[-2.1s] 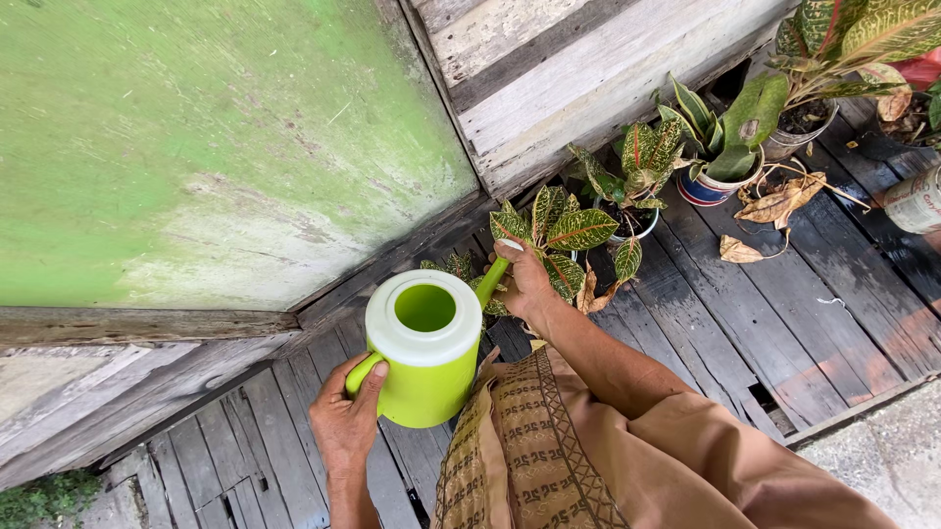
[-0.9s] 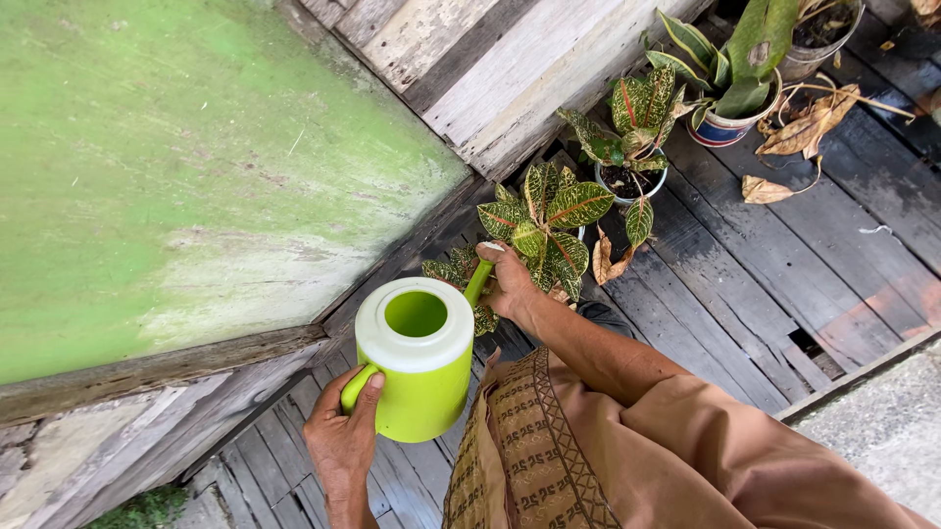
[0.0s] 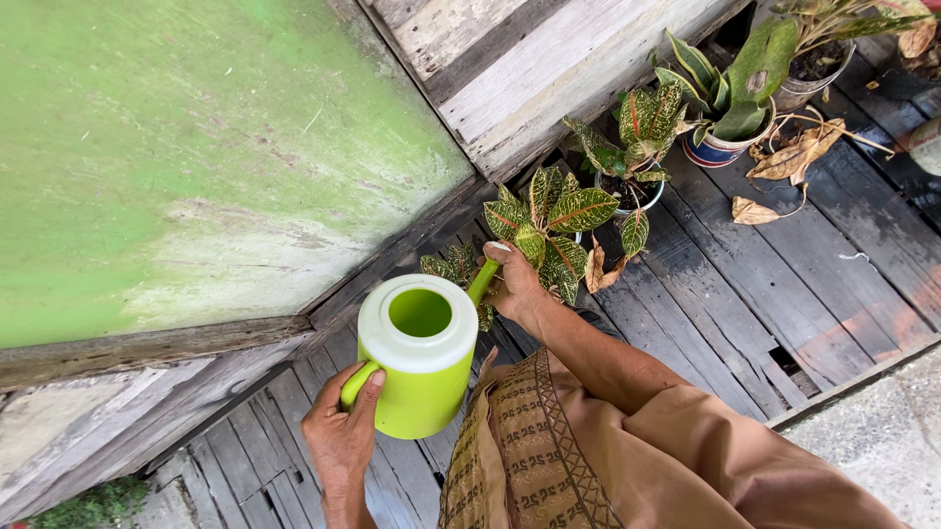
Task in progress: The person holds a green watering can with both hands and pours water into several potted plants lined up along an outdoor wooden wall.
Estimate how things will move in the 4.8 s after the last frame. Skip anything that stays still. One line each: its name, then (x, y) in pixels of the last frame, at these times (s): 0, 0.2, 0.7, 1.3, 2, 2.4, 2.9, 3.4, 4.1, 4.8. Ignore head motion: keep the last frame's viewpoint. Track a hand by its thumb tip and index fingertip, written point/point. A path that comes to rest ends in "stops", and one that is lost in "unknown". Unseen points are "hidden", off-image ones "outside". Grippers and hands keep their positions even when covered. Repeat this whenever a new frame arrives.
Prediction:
green watering can: (419, 354) (420, 350) (418, 347) (415, 349) (432, 347) (440, 352) (452, 361) (465, 368) (472, 347) (474, 328)
left hand: (378, 377)/(364, 365) (385, 373)/(369, 360) (379, 370)/(364, 357) (366, 372)/(356, 360) (398, 371)/(381, 357) (407, 379)/(389, 366) (413, 392)/(399, 381) (422, 397)/(410, 385) (444, 369)/(425, 359) (444, 345)/(426, 336)
right hand: (486, 247)/(492, 239) (486, 245)/(486, 245) (487, 241)/(491, 235) (490, 247)/(501, 237) (496, 245)/(496, 243) (498, 244)/(499, 244) (507, 246)/(509, 239) (521, 252)/(523, 246) (515, 239)/(514, 245) (519, 220)/(518, 223)

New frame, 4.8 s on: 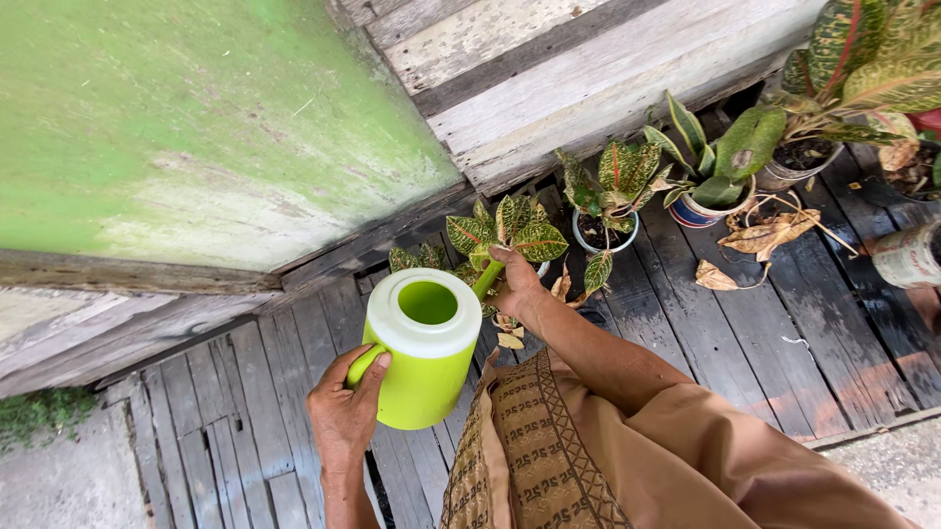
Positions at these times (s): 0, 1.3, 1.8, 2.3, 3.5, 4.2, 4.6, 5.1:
green watering can: (422, 345) (457, 303) (471, 287) (459, 290) (470, 287) (455, 294) (453, 299) (473, 287)
left hand: (384, 359)/(370, 346) (429, 300)/(418, 284) (448, 284)/(433, 267) (419, 293)/(409, 280) (447, 287)/(432, 268) (414, 305)/(403, 288) (408, 300)/(397, 287) (449, 282)/(437, 267)
right hand: (493, 249)/(492, 251) (547, 235)/(545, 236) (555, 219)/(553, 221) (556, 213)/(560, 207) (557, 219)/(555, 218) (558, 215)/(566, 211) (564, 220)/(570, 218) (564, 221)/(561, 222)

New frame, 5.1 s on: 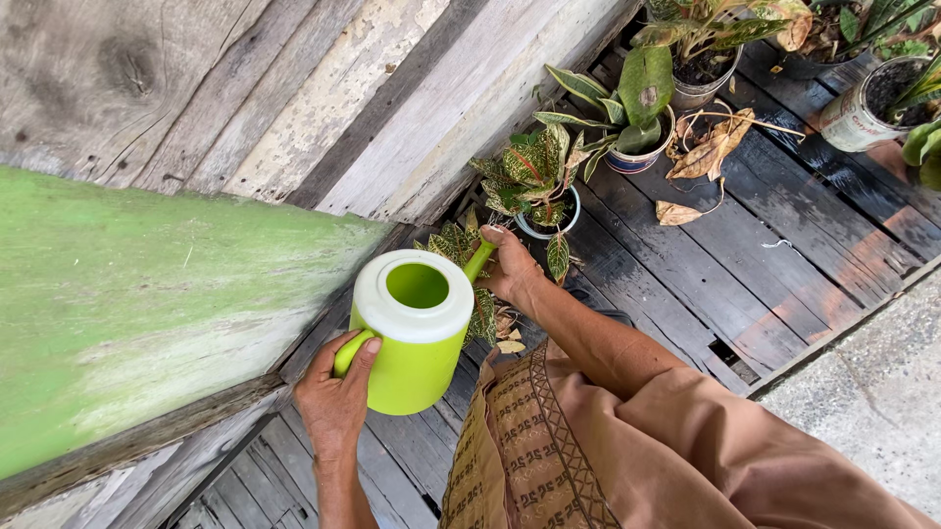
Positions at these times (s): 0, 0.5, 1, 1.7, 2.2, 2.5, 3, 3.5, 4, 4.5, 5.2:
green watering can: (412, 329) (406, 329) (389, 345) (400, 338) (403, 330) (393, 335) (389, 344) (406, 332) (413, 318) (399, 336) (395, 351)
left hand: (373, 342)/(359, 331) (366, 351)/(350, 339) (346, 375)/(330, 359) (356, 356)/(341, 342) (363, 349)/(349, 336) (347, 356)/(336, 343) (340, 366)/(331, 354) (363, 349)/(349, 337) (374, 336)/(359, 323) (352, 360)/(340, 348) (351, 375)/(339, 361)
right hand: (483, 229)/(483, 229) (477, 223)/(482, 216) (464, 233)/(468, 226) (474, 234)/(474, 232) (476, 227)/(474, 225) (467, 229)/(479, 215) (464, 237)/(472, 225) (482, 229)/(484, 227) (488, 219)/(489, 214) (475, 226)/(482, 215) (470, 238)/(470, 238)

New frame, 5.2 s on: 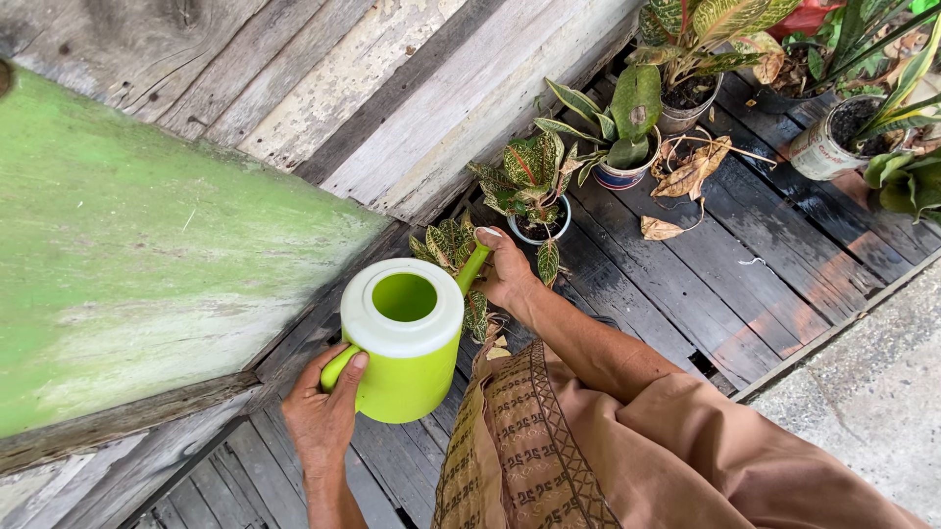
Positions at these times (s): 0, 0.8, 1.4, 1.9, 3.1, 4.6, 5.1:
green watering can: (403, 338) (413, 325) (403, 347) (406, 343) (400, 360) (374, 415) (373, 434)
left hand: (361, 358)/(348, 344) (375, 342)/(360, 331) (357, 369)/(346, 357) (364, 360)/(351, 350) (353, 394)/(338, 381) (333, 448)/(315, 444) (331, 480)/(317, 472)
right hand: (478, 231)/(478, 232) (481, 220)/(482, 219) (476, 236)/(480, 228) (480, 237)/(478, 234) (464, 242)/(476, 225) (407, 291)/(410, 292) (402, 302)/(406, 289)

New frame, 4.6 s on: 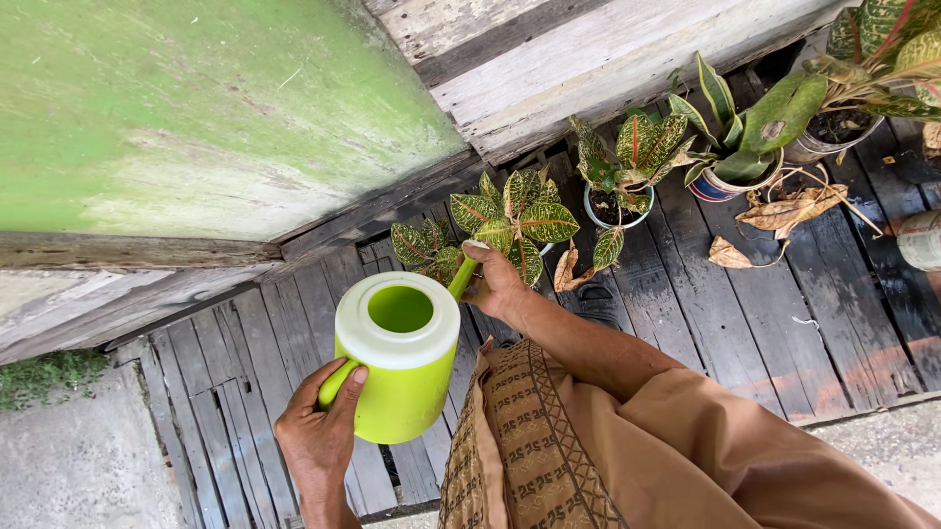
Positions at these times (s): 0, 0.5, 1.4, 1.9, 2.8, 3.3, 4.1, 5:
green watering can: (398, 354) (390, 370) (394, 361) (400, 357) (387, 360) (368, 382) (375, 366) (364, 358)
left hand: (358, 374)/(340, 362) (342, 399)/(329, 385) (352, 391)/(337, 375) (361, 383)/(344, 369) (337, 397)/(325, 381) (316, 417)/(305, 402) (331, 396)/(316, 381) (308, 387)/(299, 369)
right hand: (466, 246)/(466, 247) (460, 255)/(466, 243) (468, 250)/(470, 242) (467, 248)/(467, 247) (463, 244)/(473, 227) (451, 274)/(461, 259) (455, 264)/(459, 255) (456, 262)/(471, 248)

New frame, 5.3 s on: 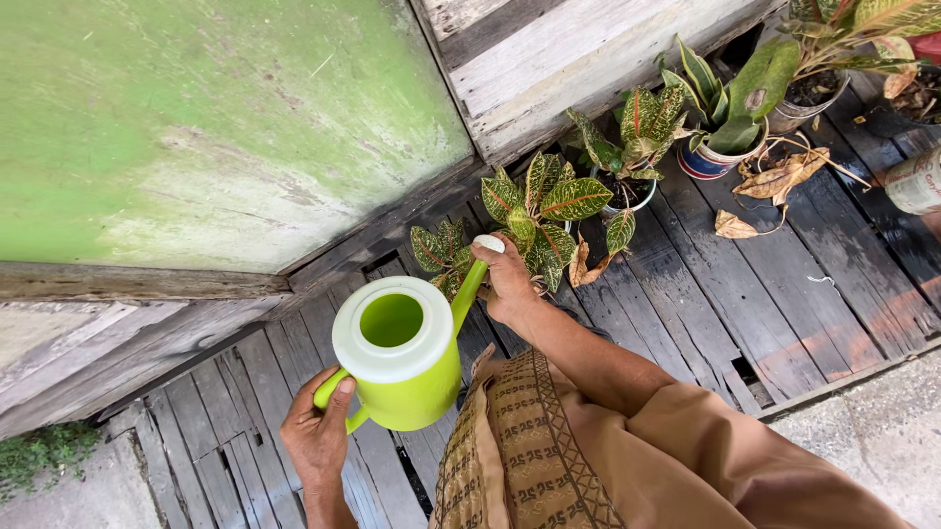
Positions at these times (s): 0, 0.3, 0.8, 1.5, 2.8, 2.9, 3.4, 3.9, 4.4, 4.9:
green watering can: (398, 353) (398, 350) (406, 343) (397, 350) (401, 346) (400, 346) (393, 353) (373, 406) (378, 420) (371, 414)
left hand: (347, 383)/(335, 368) (349, 375)/(337, 361) (371, 360)/(355, 344) (350, 376)/(338, 362) (363, 369)/(347, 353) (363, 369)/(349, 354) (346, 387)/(334, 372) (331, 447)/(318, 439) (348, 461)/(330, 455) (343, 449)/(325, 443)
right hand: (475, 247)/(488, 233) (472, 244)/(479, 235) (477, 241)/(476, 243) (473, 245)/(481, 234) (473, 244)/(474, 241) (473, 243)/(472, 242) (462, 244)/(472, 229) (422, 288)/(425, 280) (411, 305)/(414, 301) (410, 303)/(411, 304)

